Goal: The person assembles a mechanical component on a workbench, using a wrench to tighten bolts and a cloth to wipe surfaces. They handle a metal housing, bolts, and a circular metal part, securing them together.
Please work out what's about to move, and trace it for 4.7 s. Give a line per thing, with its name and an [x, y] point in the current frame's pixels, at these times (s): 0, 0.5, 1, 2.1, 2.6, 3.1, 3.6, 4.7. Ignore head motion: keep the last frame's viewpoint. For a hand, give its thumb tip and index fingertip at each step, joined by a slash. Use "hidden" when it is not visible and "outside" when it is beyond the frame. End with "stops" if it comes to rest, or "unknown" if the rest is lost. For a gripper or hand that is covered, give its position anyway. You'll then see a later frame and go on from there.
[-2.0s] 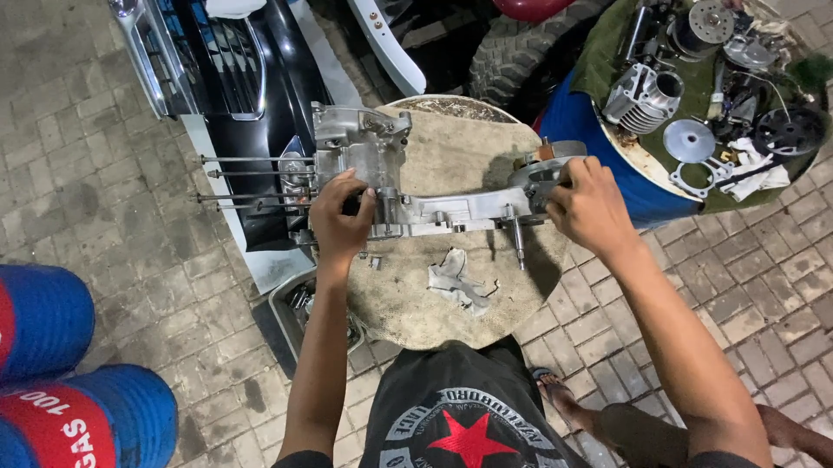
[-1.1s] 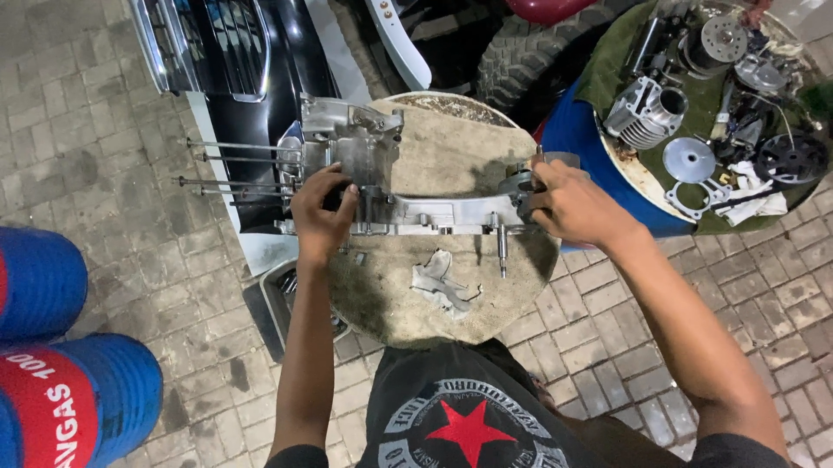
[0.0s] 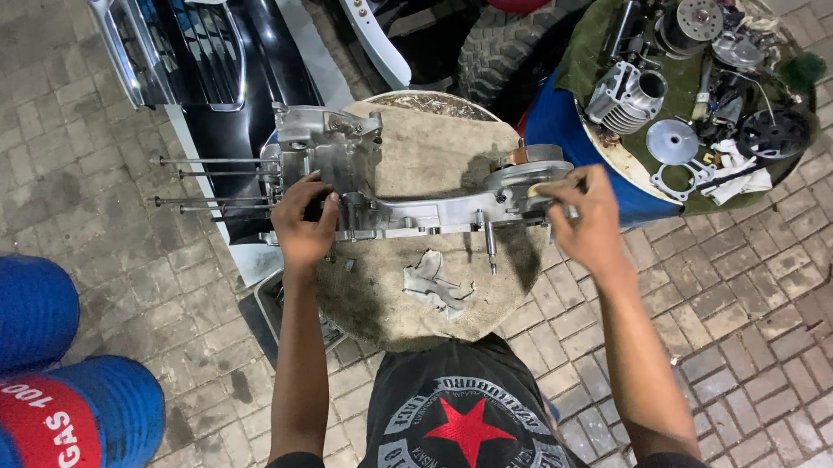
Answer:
small wire brush: [547, 190] [541, 199] [529, 207] [549, 203] stops
left hand: [331, 190]/[332, 187] [332, 190]/[332, 188] [329, 190]/[331, 186] [331, 192]/[332, 188] [511, 217]/[516, 192] [528, 214]/[529, 199] stops
right hand: [553, 201]/[538, 194] [550, 209]/[534, 206] [538, 218]/[519, 214] [557, 220]/[543, 205] [546, 215]/[541, 205] [540, 220]/[538, 208] [545, 218]/[539, 206] [552, 214]/[541, 203]

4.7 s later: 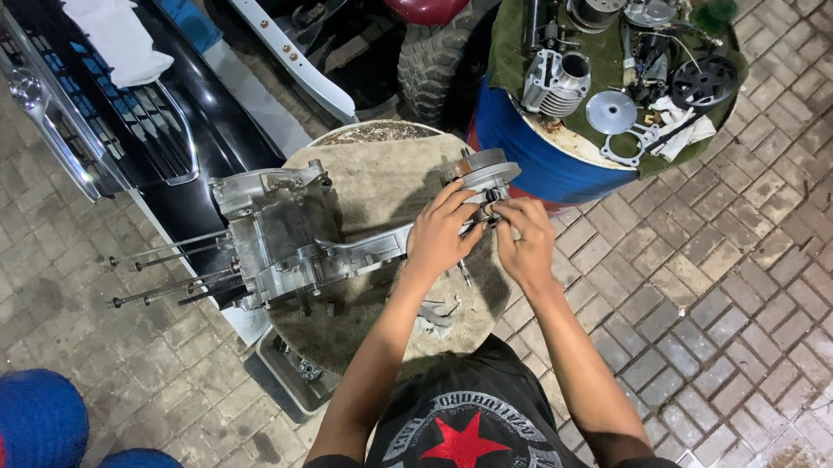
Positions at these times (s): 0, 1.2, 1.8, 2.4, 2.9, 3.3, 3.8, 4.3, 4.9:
right hand: [506, 217]/[493, 210] [508, 227]/[498, 209] [513, 221]/[497, 207] [515, 224]/[502, 208] [513, 228]/[499, 212] [519, 227]/[508, 211] [510, 233]/[496, 218] [517, 227]/[505, 213] [524, 224]/[508, 210]

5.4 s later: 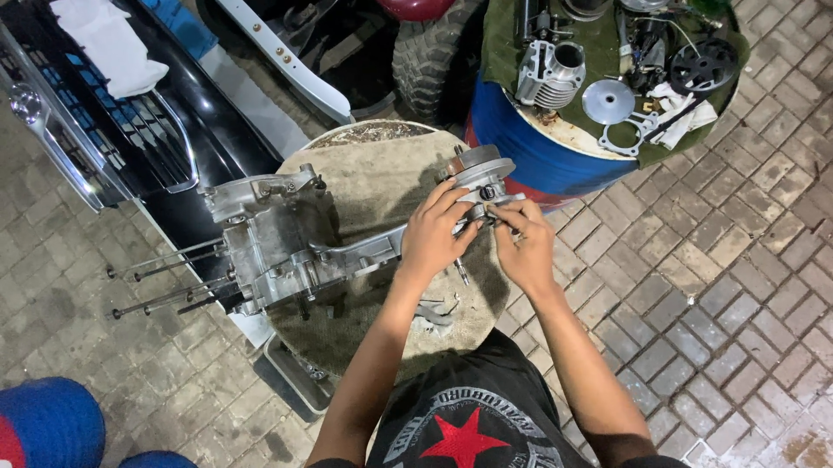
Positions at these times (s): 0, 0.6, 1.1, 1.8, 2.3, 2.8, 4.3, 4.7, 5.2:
small wire brush: [500, 209] [495, 208] [489, 205] [477, 209] stops
left hand: [477, 222]/[472, 207] [478, 221]/[471, 207] [475, 223]/[469, 207] [470, 226]/[464, 187] [471, 225]/[468, 194] [468, 225]/[464, 208] [468, 228]/[461, 188] [468, 229]/[463, 193] [471, 223]/[467, 194]
right hand: [503, 222]/[487, 210] [500, 225]/[484, 211] [494, 220]/[482, 211] [477, 219]/[482, 216] [481, 216]/[483, 213] [480, 216]/[484, 218] [473, 208]/[476, 214] [482, 207]/[478, 218] [488, 203]/[482, 214]

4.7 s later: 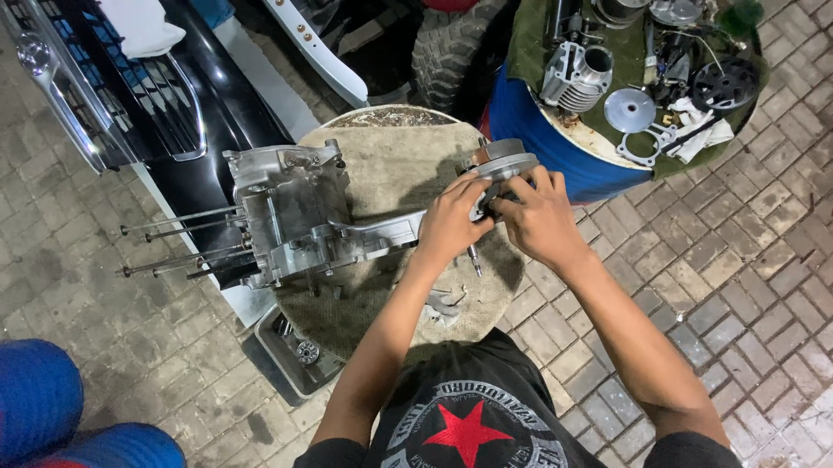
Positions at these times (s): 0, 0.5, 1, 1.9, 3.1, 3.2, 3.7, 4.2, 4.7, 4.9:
small wire brush: [498, 203] [498, 199] [501, 204] [515, 202] [510, 208] [524, 201] [522, 206] [512, 207] [512, 202] [515, 210]
right hand: [506, 200]/[501, 210] [512, 197]/[505, 207] [516, 205]/[505, 212] [521, 215]/[504, 211] [517, 221]/[499, 212] [531, 217]/[507, 198] [529, 224]/[512, 208] [522, 222]/[498, 205] stops

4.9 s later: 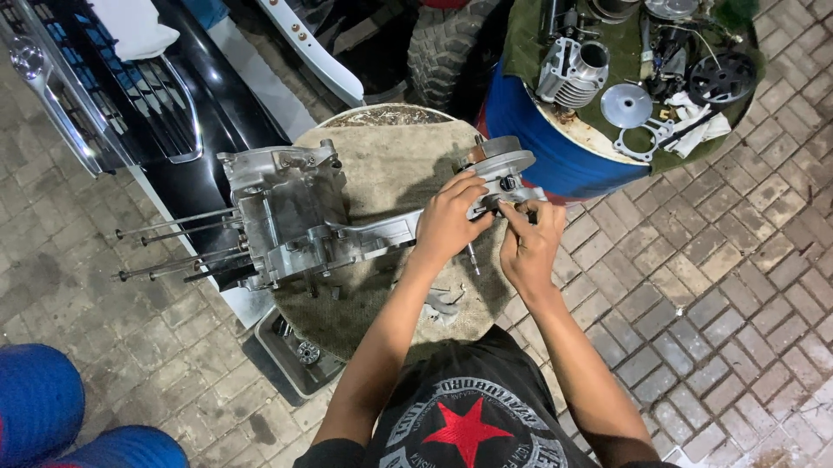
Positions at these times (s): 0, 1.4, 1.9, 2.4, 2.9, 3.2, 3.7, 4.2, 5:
small wire brush: [513, 207] [515, 206] [515, 205] [513, 199] [514, 203] [513, 193] [515, 204] [544, 223] [526, 202]
right hand: [518, 219]/[500, 206] [523, 220]/[504, 207] [521, 221]/[504, 208] [517, 213]/[499, 201] [520, 220]/[500, 204] [521, 212]/[499, 193] [514, 221]/[504, 203] [536, 221]/[538, 216] [513, 202]/[526, 178]

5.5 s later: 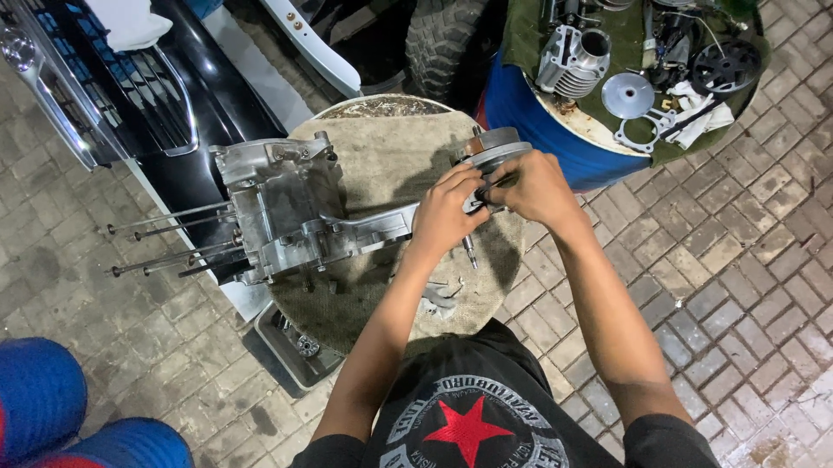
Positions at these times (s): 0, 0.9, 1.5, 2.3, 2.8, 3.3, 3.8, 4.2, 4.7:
small wire brush: [496, 187] [493, 182] [494, 182] [492, 187] [548, 173] [497, 194] stops
left hand: [485, 207]/[483, 184] [486, 211]/[483, 176] [487, 211]/[483, 175] [483, 211]/[481, 172] [486, 213]/[482, 166] [479, 214]/[485, 169] [482, 226]/[486, 173] stops
right hand: [487, 194]/[489, 183] [489, 184]/[492, 183] [489, 182]/[495, 182] [489, 194]/[496, 190] [531, 166]/[538, 165] [493, 200]/[493, 185] [491, 189]/[492, 181] stops

